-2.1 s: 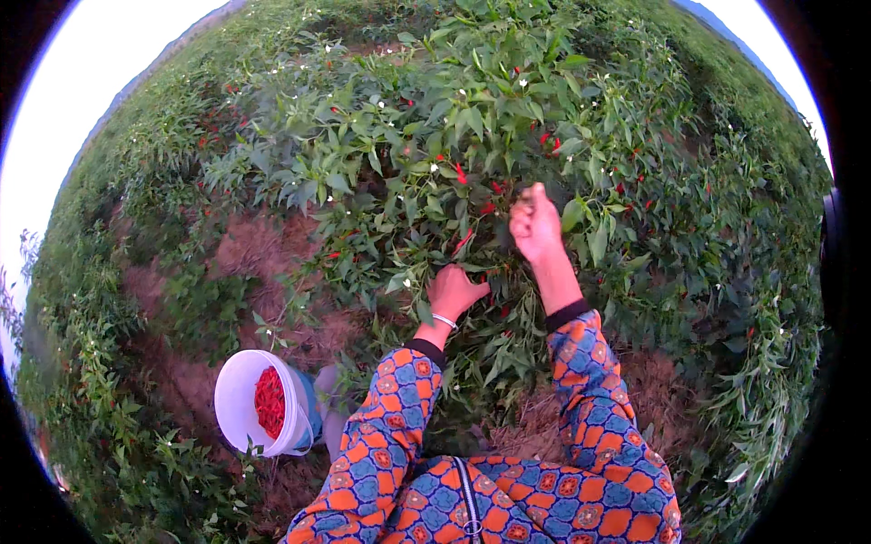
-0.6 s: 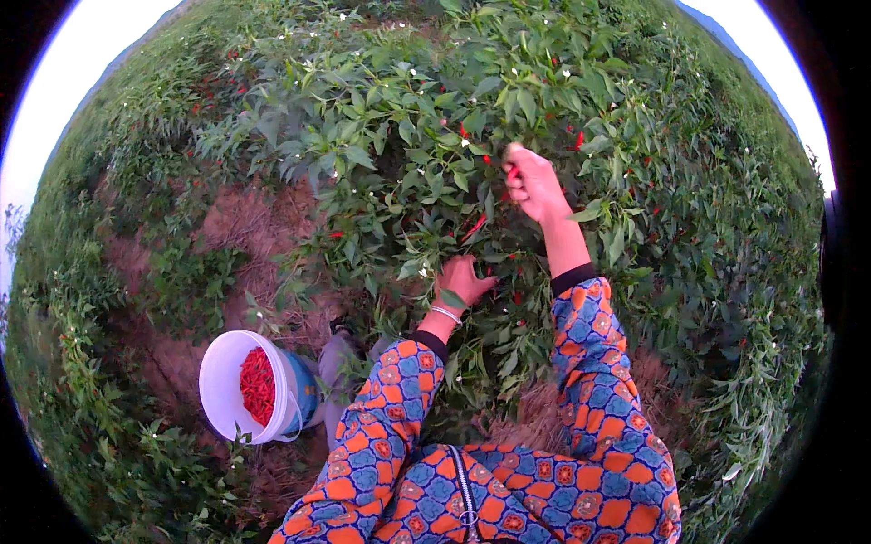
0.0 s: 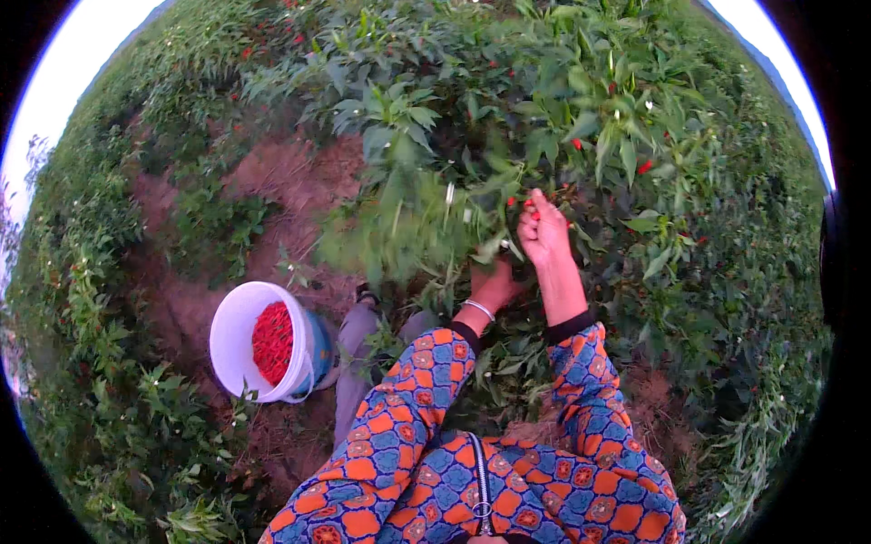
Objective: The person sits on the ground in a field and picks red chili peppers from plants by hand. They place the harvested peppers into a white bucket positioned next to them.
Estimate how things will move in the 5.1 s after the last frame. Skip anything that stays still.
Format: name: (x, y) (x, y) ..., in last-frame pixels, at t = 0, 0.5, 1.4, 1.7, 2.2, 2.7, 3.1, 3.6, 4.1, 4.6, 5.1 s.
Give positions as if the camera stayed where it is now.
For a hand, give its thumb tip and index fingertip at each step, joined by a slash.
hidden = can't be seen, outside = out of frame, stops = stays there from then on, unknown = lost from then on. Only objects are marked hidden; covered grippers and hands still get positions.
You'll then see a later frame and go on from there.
handful of red chili peppers: hidden hidden hidden hidden (604, 174) (598, 204) (603, 206) (610, 208) (603, 183) (651, 166) hidden
leafy chili plant branch: (606, 109) (606, 109) (606, 109) (606, 109) (606, 109) (606, 109) (606, 109) (606, 109) (606, 109) (606, 109) (623, 79)
left hand: (537, 285)/(516, 256) (542, 286)/(525, 267) (533, 286)/(517, 266) (539, 285)/(521, 267) (533, 288)/(517, 271) (535, 285)/(523, 266) (532, 286)/(527, 269) (523, 289)/(517, 272) stops
right hand: (546, 189)/(544, 198) (552, 169)/(557, 177) (332, 248)/(328, 232) (545, 148)/(552, 141) (598, 152)/(592, 159) (595, 189)/(592, 197) (555, 230)/(557, 230) (615, 190)/(606, 195) (607, 173)/(601, 181) (656, 153)/(651, 159) (615, 105)/(610, 99)

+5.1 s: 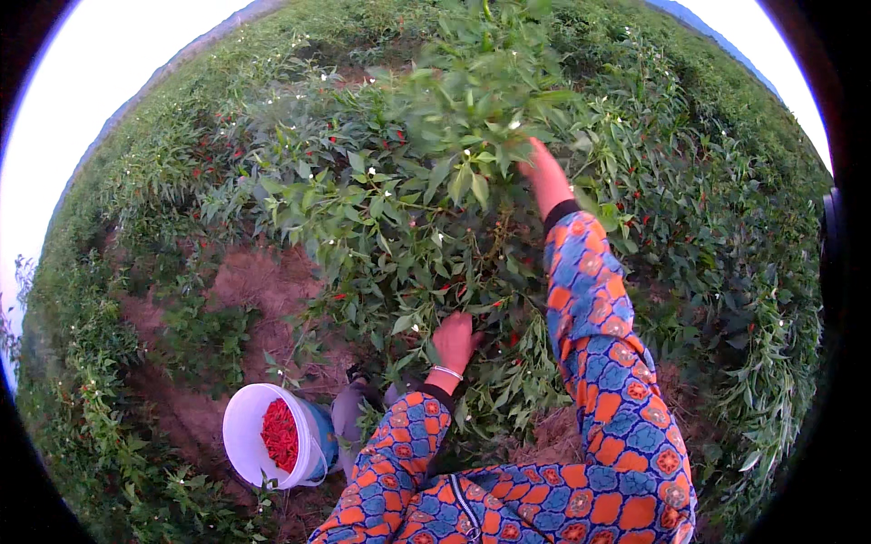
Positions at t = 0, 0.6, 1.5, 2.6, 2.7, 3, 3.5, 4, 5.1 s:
handful of red chili peppers: hidden hidden (533, 260) (475, 264) (474, 265) (459, 266) (468, 287) hidden (417, 326)
leafy chili plant branch: (479, 122) (394, 303) (409, 324) (415, 330) (412, 331) (410, 339) stops
left hand: (466, 340)/(456, 330) (396, 330)/(379, 321) (410, 351)/(394, 336) (413, 363)/(408, 344) (413, 362)/(410, 343) (409, 370)/(408, 357) (396, 344)/(408, 349) (393, 350)/(407, 355) (405, 351)/(417, 355)
right hand: (487, 144)/(483, 140) (431, 272)/(422, 261) (540, 242)/(531, 245) (452, 267)/(452, 262) (454, 267)/(454, 262) (448, 254)/(451, 267) (464, 294)/(465, 291) (449, 295)/(449, 292) (405, 320)/(401, 315)

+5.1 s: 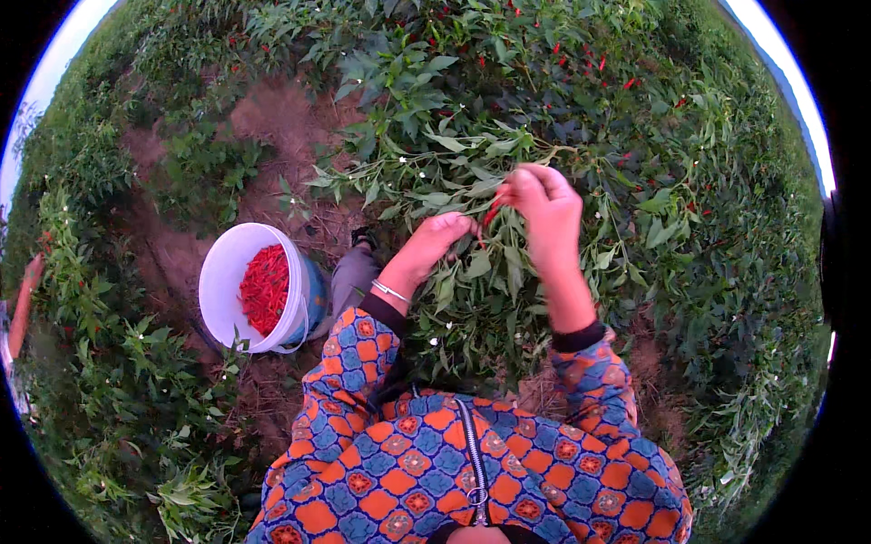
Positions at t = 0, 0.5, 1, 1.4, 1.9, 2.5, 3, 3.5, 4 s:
handful of red chili peppers: (506, 199) (505, 215) (571, 236) (596, 183) (618, 127) hidden hidden hidden (563, 73)
leafy chili plant branch: (485, 208) (503, 223) (507, 221) (510, 211) (497, 220) (503, 225) (506, 226) (504, 234) (499, 234)
left hand: (467, 223)/(476, 232) (489, 240)/(494, 252) (493, 240)/(498, 248) (495, 241)/(496, 252) (473, 267)/(467, 263) (454, 287)/(456, 275) (457, 289)/(458, 277) (450, 292)/(451, 282) (443, 295)/(446, 282)
right hand: (498, 187)/(491, 180) (507, 202)/(502, 210) (556, 229)/(549, 225) (523, 246)/(526, 244) (620, 107)/(617, 111) (633, 92)/(629, 94) (612, 69)/(607, 74) (576, 57)/(568, 61) (562, 65)/(562, 72)

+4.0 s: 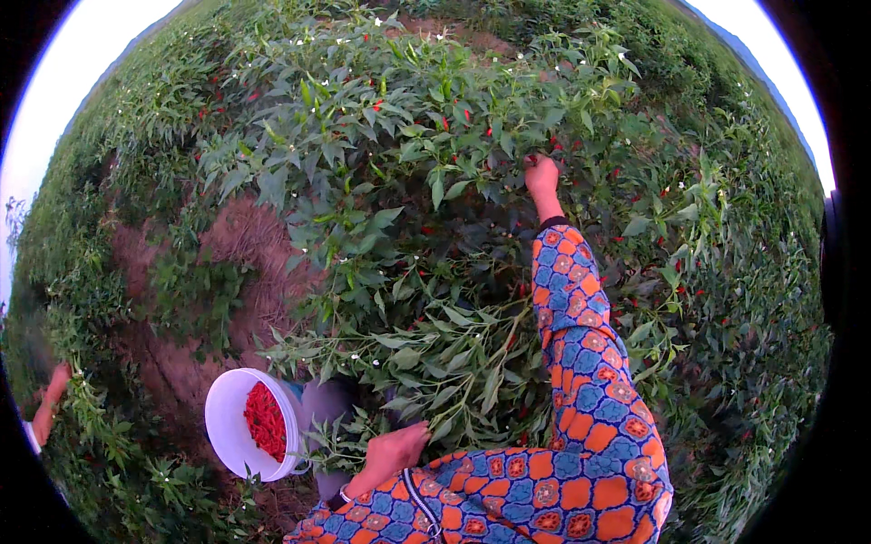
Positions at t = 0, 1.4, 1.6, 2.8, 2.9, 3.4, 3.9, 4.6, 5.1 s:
handful of red chili peppers: (532, 162) hidden hidden (612, 195) hidden hidden hidden hidden (570, 201)
leafy chili plant branch: (476, 370) (478, 367) (478, 366) (484, 352) (480, 357) (466, 356) (459, 376) (489, 364) (475, 369)
left hand: (424, 440)/(425, 429) (424, 443)/(422, 431) (429, 444)/(425, 430) (436, 420)/(436, 412) (431, 421)/(431, 412) (417, 423)/(409, 426) (509, 229)/(512, 198) (513, 328)/(474, 281) (498, 347)/(470, 301)
right hand: (530, 154)/(531, 160) (547, 137)/(552, 138) (548, 134)/(553, 132) (612, 189)/(612, 179) (604, 184)/(609, 177) (555, 177)/(565, 175) (492, 238)/(487, 218) (566, 227)/(571, 215) (570, 185)/(564, 185)

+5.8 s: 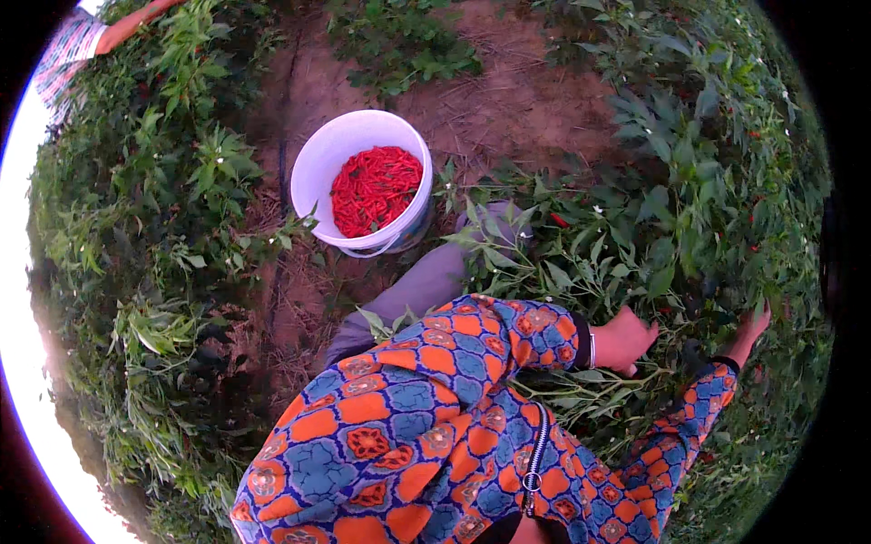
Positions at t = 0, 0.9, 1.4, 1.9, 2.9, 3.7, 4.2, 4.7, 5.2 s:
handful of red chili peppers: hidden hidden (684, 421) (683, 439) (681, 466) hidden hidden hidden (702, 326)
leafy chili plant branch: hidden (626, 363) (627, 360) (622, 354) (622, 336) (619, 327) (617, 324) (619, 338) (578, 364)
left hand: (626, 374)/(652, 322) (625, 351)/(650, 307) (627, 349)/(652, 305) (625, 341)/(649, 296) (624, 329)/(645, 290) (621, 324)/(645, 285) (624, 325)/(647, 286) (625, 334)/(645, 296) (627, 344)/(640, 300)
right hand: (760, 298)/(760, 297) (696, 412)/(696, 410) (699, 419)/(698, 414) (715, 372)/(709, 376) (691, 450)/(689, 449) (706, 429)/(705, 437) (680, 466)/(679, 460) (658, 481)/(656, 481) (721, 324)/(709, 335)

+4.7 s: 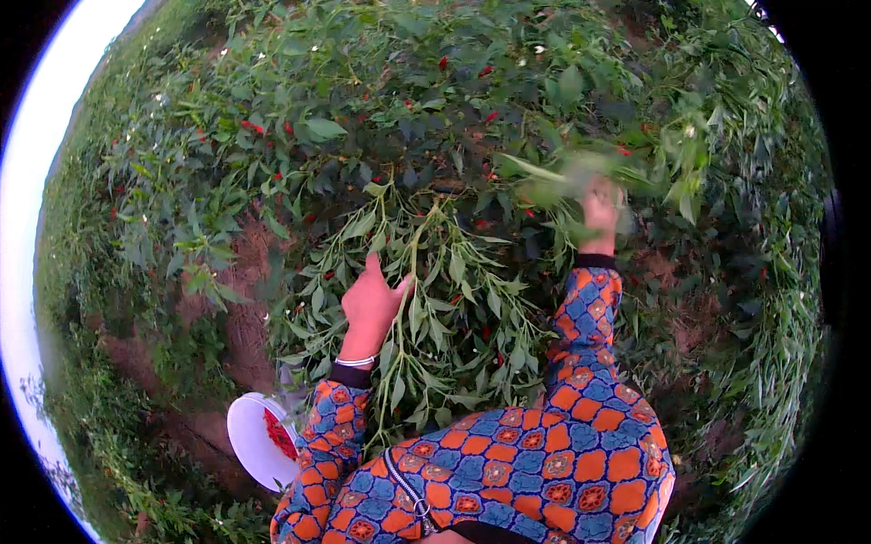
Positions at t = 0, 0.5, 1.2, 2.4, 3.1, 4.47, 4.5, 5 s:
leafy chili plant branch: (411, 288) (430, 342) (414, 289) (416, 352) (437, 340) stops
left hand: (407, 281)/(369, 258) (428, 265)/(386, 247) (412, 254)/(367, 226) (535, 337)/(538, 326) (530, 330)/(519, 324) (533, 339)/(524, 332) (531, 340)/(521, 333) (526, 340)/(516, 334)
right hand: (619, 173)/(618, 179) (314, 243)/(324, 264) (491, 158)/(503, 135) (519, 372)/(509, 355) (561, 213)/(567, 214) (563, 192)/(571, 189) (557, 191)/(564, 189) (554, 212)/(548, 216)

